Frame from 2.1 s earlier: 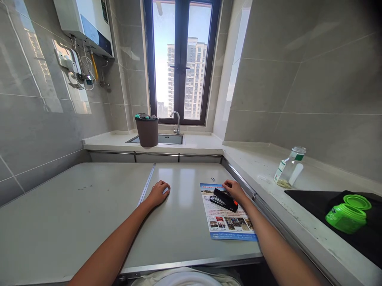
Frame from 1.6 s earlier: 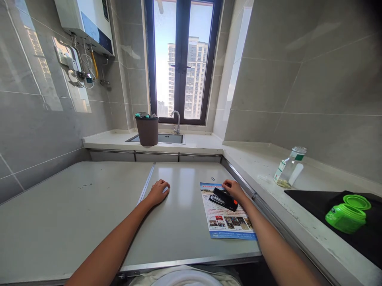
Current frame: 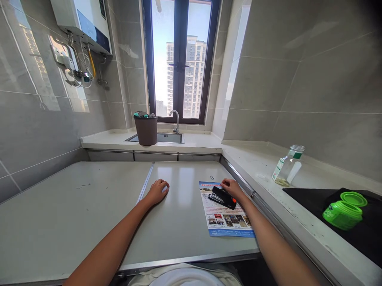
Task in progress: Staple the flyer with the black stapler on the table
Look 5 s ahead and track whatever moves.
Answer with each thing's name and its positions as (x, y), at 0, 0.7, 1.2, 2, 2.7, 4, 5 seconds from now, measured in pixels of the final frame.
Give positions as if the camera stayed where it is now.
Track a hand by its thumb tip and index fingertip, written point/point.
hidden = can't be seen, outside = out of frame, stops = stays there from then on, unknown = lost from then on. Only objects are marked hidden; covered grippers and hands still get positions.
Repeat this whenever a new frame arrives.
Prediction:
black stapler with orange button: (223, 199) (223, 199) (223, 199) (223, 199) (209, 196) (163, 199) (163, 199)
blue and white printed flyer: (224, 209) (224, 209) (224, 209) (224, 209) (211, 207) (162, 211) (162, 211)
left hand: (167, 189)/(169, 187) (167, 189)/(169, 187) (167, 189)/(169, 188) (167, 189)/(169, 187) (166, 187)/(168, 185) (159, 186)/(157, 184) (161, 185)/(158, 183)
right hand: (221, 184)/(222, 187) (216, 185)/(215, 184) (216, 185)/(215, 184) (216, 185)/(215, 184) (201, 186)/(200, 179) unknown

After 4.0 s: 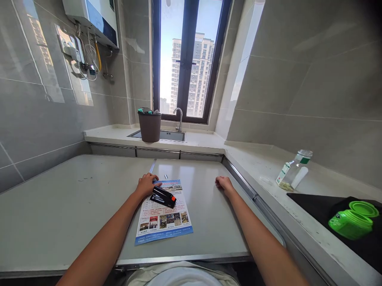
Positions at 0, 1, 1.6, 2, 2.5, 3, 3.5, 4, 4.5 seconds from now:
black stapler with orange button: (163, 198) (163, 198) (163, 198) (163, 198) (163, 198) (163, 198) (162, 193) (190, 193) (194, 196)
blue and white printed flyer: (163, 210) (163, 210) (163, 210) (163, 210) (163, 210) (163, 210) (163, 209) (193, 205) (196, 207)
left hand: (161, 183)/(158, 181) (163, 183)/(160, 180) (162, 182)/(160, 179) (160, 180)/(158, 178) (159, 179)/(158, 179) (158, 178)/(157, 179) (158, 179)/(157, 180) (158, 178)/(157, 180) (179, 193)/(183, 184)

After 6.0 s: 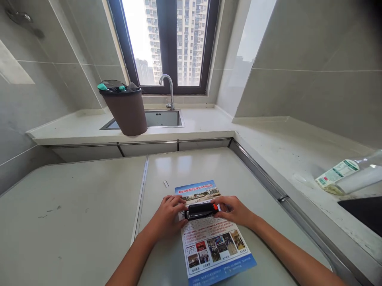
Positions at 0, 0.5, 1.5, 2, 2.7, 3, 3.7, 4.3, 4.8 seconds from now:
black stapler with orange button: (201, 211) (200, 214) (202, 204) (196, 205) (195, 206) (204, 196) (207, 219) (211, 226) (215, 227)
left hand: (183, 221)/(189, 213) (186, 223)/(187, 212) (172, 198)/(176, 188) (173, 194)/(186, 198) (181, 205)/(187, 198) (176, 200)/(178, 193) (178, 201)/(177, 194) (193, 213)/(190, 205) (193, 213)/(189, 206)
right hand: (214, 216)/(211, 206) (218, 211)/(212, 211) (204, 207)/(199, 202) (204, 212)/(194, 211) (203, 211)/(193, 211) (211, 199)/(205, 194) (217, 226)/(213, 221) (210, 229)/(197, 216) (209, 228)/(196, 221)

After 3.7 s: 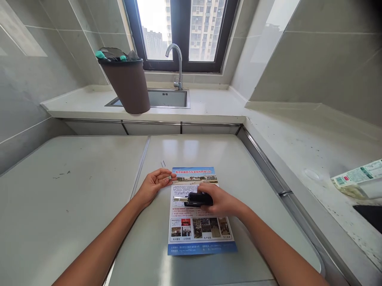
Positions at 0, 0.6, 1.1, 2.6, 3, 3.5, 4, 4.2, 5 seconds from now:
black stapler with orange button: (198, 199) (198, 206) (203, 207) (203, 207) (203, 207) (205, 207) (205, 207) (204, 207) (189, 205)
blue and white printed flyer: (198, 209) (198, 209) (198, 209) (198, 209) (198, 209) (198, 209) (198, 209) (198, 209) (186, 214)
pair of short staple strips: hidden (183, 186) (184, 190) (228, 162) stops
left hand: (170, 179)/(171, 173) (182, 192)/(181, 184) (181, 192)/(179, 185) (164, 174)/(168, 165) (162, 174)/(166, 167) (162, 174)/(166, 168) (157, 174)/(166, 168) (155, 173)/(163, 168) (153, 169)/(158, 169)
right hand: (206, 207)/(202, 201) (194, 208)/(184, 195) (194, 207)/(183, 199) (226, 164)/(225, 161) (212, 204)/(206, 197) (209, 212)/(205, 204) (209, 213)/(205, 204) (208, 212)/(205, 204) (192, 216)/(188, 204)

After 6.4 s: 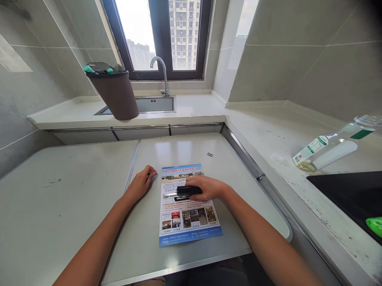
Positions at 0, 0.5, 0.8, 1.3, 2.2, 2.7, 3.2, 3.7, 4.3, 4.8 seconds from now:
black stapler with orange button: (188, 192) (188, 190) (188, 190) (188, 190) (188, 191) (188, 190) (188, 190) (181, 198) (185, 193) (183, 198)
left hand: (155, 173)/(156, 175) (165, 186)/(174, 185) (168, 192)/(173, 193) (170, 195)/(168, 199) (172, 195)/(168, 195) (172, 196)/(173, 195) (166, 198)/(168, 199) (174, 200)/(171, 194) (163, 195)/(161, 188) (174, 196)/(174, 194)
right hand: (192, 199)/(188, 193) (190, 196)/(184, 190) (190, 196)/(186, 191) (191, 196)/(185, 191) (191, 196)/(187, 191) (191, 196)/(185, 191) (190, 196)/(185, 191) (180, 203)/(178, 198) (188, 200)/(180, 192) (184, 205)/(176, 197)

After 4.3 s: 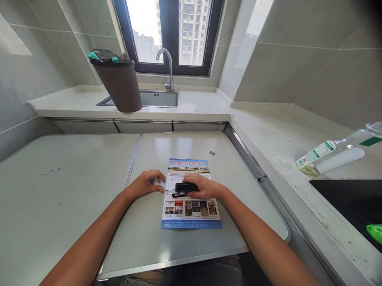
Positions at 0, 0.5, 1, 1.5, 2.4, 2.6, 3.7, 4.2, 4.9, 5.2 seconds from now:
black stapler with orange button: (186, 189) (183, 194) (208, 190) (214, 189) (188, 187) (164, 187) (151, 189) (151, 189) (151, 189) (155, 190)
blue and white printed flyer: (190, 194) (189, 198) (212, 194) (217, 193) (190, 190) (165, 191) (153, 193) (153, 193) (153, 193) (156, 193)
left hand: (165, 190)/(163, 183) (175, 192)/(175, 190) (166, 178)/(166, 180) (165, 175)/(165, 178) (120, 156)/(115, 168) (115, 157)/(111, 169) (121, 156)/(116, 168) (121, 157)/(116, 169) (124, 156)/(118, 168) (129, 157)/(122, 168)
right hand: (189, 196)/(182, 188) (186, 202)/(178, 193) (213, 198)/(205, 187) (207, 162)/(207, 160) (181, 163)/(180, 154) (158, 163)/(158, 154) (217, 155)/(220, 160) (225, 158)/(227, 161) (167, 187)/(164, 177) (160, 193)/(156, 186)

